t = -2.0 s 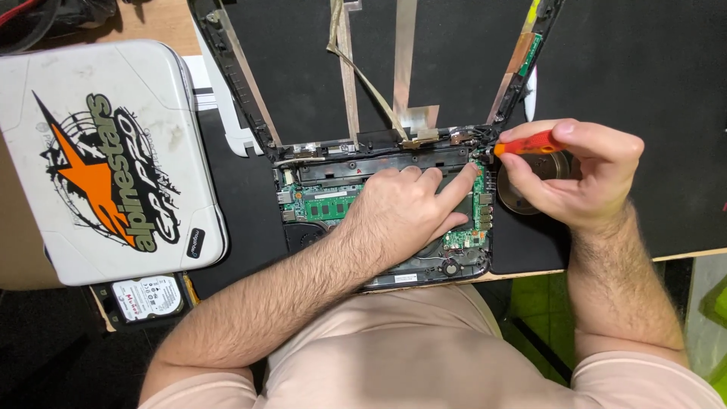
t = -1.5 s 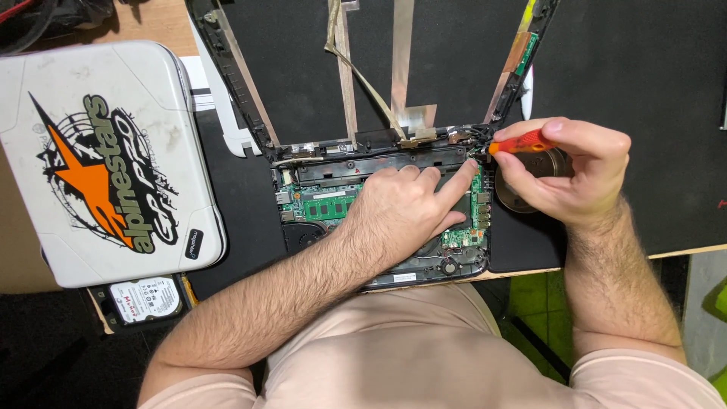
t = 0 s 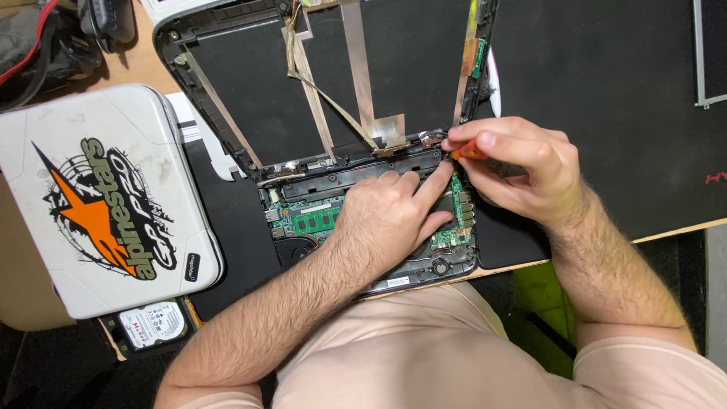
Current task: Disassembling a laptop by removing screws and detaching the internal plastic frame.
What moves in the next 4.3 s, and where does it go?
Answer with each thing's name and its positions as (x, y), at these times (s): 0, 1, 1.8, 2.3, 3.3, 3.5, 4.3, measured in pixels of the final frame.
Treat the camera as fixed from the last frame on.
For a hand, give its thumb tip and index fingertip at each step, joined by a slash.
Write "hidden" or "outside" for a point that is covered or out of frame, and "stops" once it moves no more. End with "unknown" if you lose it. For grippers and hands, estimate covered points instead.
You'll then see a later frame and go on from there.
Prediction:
orange-red screwdriver: (470, 150) (478, 151) (467, 151) (469, 155) (459, 157) (455, 158) (465, 154)
right hand: (454, 155)/(473, 139) (463, 151)/(494, 138) (449, 155)/(471, 147) (450, 166)/(484, 150) (448, 162)/(506, 170) (485, 151)/(488, 159) (464, 155)/(494, 148)

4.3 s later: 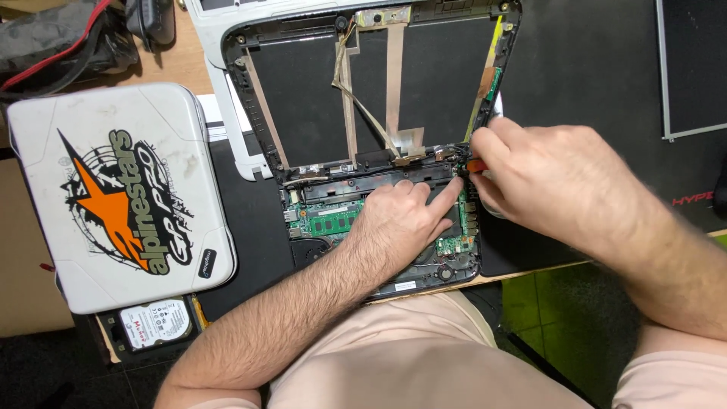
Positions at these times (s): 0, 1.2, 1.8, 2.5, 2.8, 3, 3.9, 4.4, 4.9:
orange-red screwdriver: (476, 166) (472, 165) (471, 165) (467, 164) (465, 166) (463, 165) (589, 185) (570, 177) (569, 199)
left hand: (449, 224)/(455, 180) (450, 221)/(453, 181) (450, 224)/(458, 176) (450, 222)/(454, 179) (450, 222)/(455, 180) (450, 220)/(455, 178) (426, 229)/(440, 179) (336, 298)/(316, 314) (336, 311)/(314, 312)
right hand: (475, 167)/(503, 161) (473, 163)/(497, 162) (472, 169)/(502, 176) (488, 170)/(499, 173) (495, 172)/(494, 179) (500, 174)/(493, 177) (581, 181)/(593, 185) (575, 181)/(578, 189) (495, 261)/(502, 241)

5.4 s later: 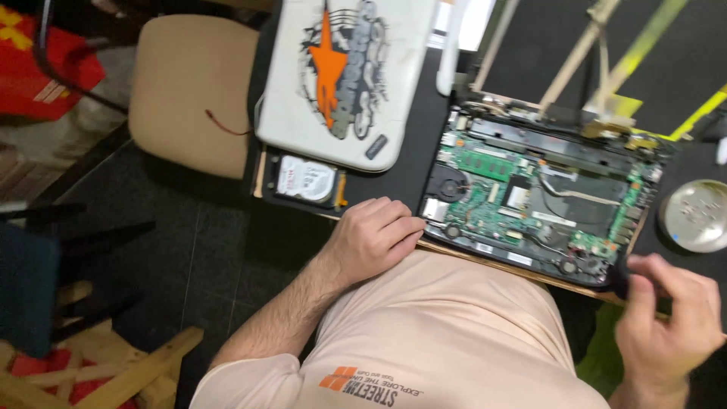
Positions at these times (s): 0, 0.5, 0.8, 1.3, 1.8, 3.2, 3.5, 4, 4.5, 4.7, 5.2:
white plastic palmrest frame: outside outside outside outside outside outside (715, 24) (549, 195) (536, 237) (535, 229) (366, 236)
left hand: (419, 225)/(420, 226) (354, 180)/(343, 180) (438, 147)/(434, 117) outside outside outside (458, 1)/outside (415, 203)/(420, 185) (429, 254)/(429, 205) (425, 259)/(423, 192) (331, 186)/(332, 182)
right hand: (643, 267)/(649, 261) (570, 229)/(562, 230) (664, 202)/(645, 196) outside outside outside outside (674, 257)/(714, 233) (589, 338)/(657, 273) (589, 343)/(658, 268) (520, 299)/(535, 291)

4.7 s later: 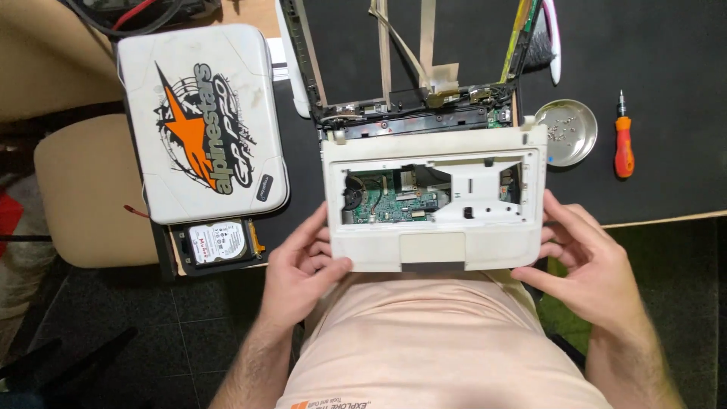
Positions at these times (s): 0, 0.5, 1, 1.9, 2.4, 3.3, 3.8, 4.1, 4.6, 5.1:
white plastic palmrest frame: (434, 198) (281, 268) (184, 250) (152, 263) (170, 267) (408, 203) (426, 189) (427, 181) (423, 174) (419, 171)
left hand: (349, 265)/(325, 205) (220, 239)/(221, 235) (127, 264)/(174, 201) (179, 200)/(195, 202) (191, 203)/(211, 203) (310, 206)/(320, 208) (332, 225)/(324, 199) (333, 213)/(327, 183) (332, 209)/(319, 172) (330, 206)/(320, 163)
right hand: (518, 280)/(544, 190) (425, 272)/(428, 260) (465, 279)/(479, 279) (529, 216)/(542, 234) (530, 214)/(546, 232) (524, 224)/(534, 197) (525, 206)/(534, 168) (523, 197)/(534, 159) (518, 188)/(526, 153) (513, 195)/(519, 153)

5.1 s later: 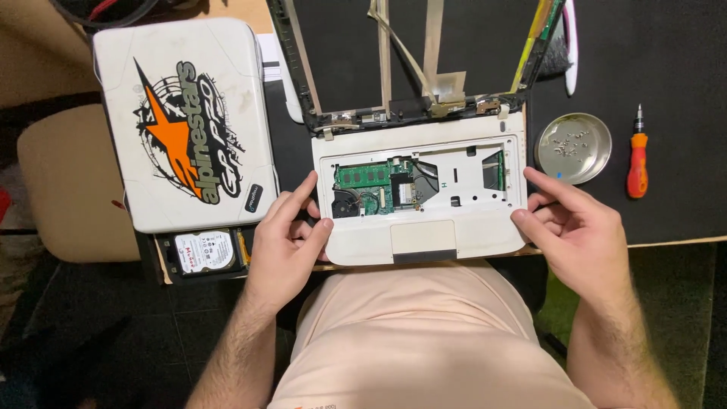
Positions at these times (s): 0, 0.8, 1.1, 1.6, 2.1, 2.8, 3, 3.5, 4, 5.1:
white plastic palmrest frame: (420, 187) (419, 192) (421, 193) (423, 194) (420, 191) (423, 191) (423, 191) (428, 202) (428, 201) (439, 204)
opened black laptop: (417, 115) (417, 115) (417, 115) (417, 115) (417, 115) (417, 115) (417, 115) (422, 128) (424, 124) (439, 122)
left hand: (324, 221)/(315, 175) (324, 213)/(315, 155) (325, 208)/(316, 150) (325, 193)/(320, 146) (328, 159)/(320, 154) (328, 154)/(319, 151) (326, 159)/(321, 142) (332, 231)/(309, 183) (351, 249)/(332, 198) (328, 222)/(346, 219)
right hand: (518, 215)/(527, 172) (505, 210)/(517, 149) (502, 203)/(513, 139) (503, 202)/(517, 138) (473, 231)/(516, 138) (487, 259)/(485, 191) (491, 248)/(503, 192) (521, 238)/(521, 194) (514, 236)/(508, 196) (500, 259)/(513, 185)

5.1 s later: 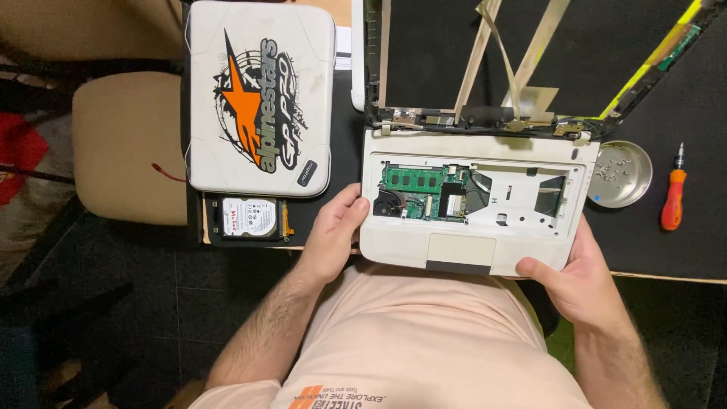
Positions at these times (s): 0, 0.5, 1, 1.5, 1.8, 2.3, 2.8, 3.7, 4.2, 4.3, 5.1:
white plastic palmrest frame: (471, 201) (453, 211) (453, 210) (453, 231) (451, 221) (455, 197) (458, 190) (453, 191) (456, 187) stops
opened black laptop: (482, 127) (461, 143) (453, 141) (460, 165) (453, 151) (461, 124) (465, 122) (464, 128) (469, 119) stops
left hand: (365, 200)/(382, 201) (345, 176)/(366, 163) (340, 181)/(359, 166) (372, 179)/(371, 151) (364, 178)/(351, 150) (346, 167)/(362, 159) (390, 236)/(354, 162) (386, 241)/(369, 162) (388, 238)/(376, 154) (388, 238)/(376, 150) (391, 233)/(379, 149)
right hand: (522, 263)/(544, 197) (565, 204)/(539, 180) (562, 195)/(540, 170) (530, 180)/(540, 162) (536, 184)/(539, 150) (563, 202)/(570, 168) (563, 201)/(571, 166) (512, 253)/(561, 160) (511, 247)/(559, 155) stops

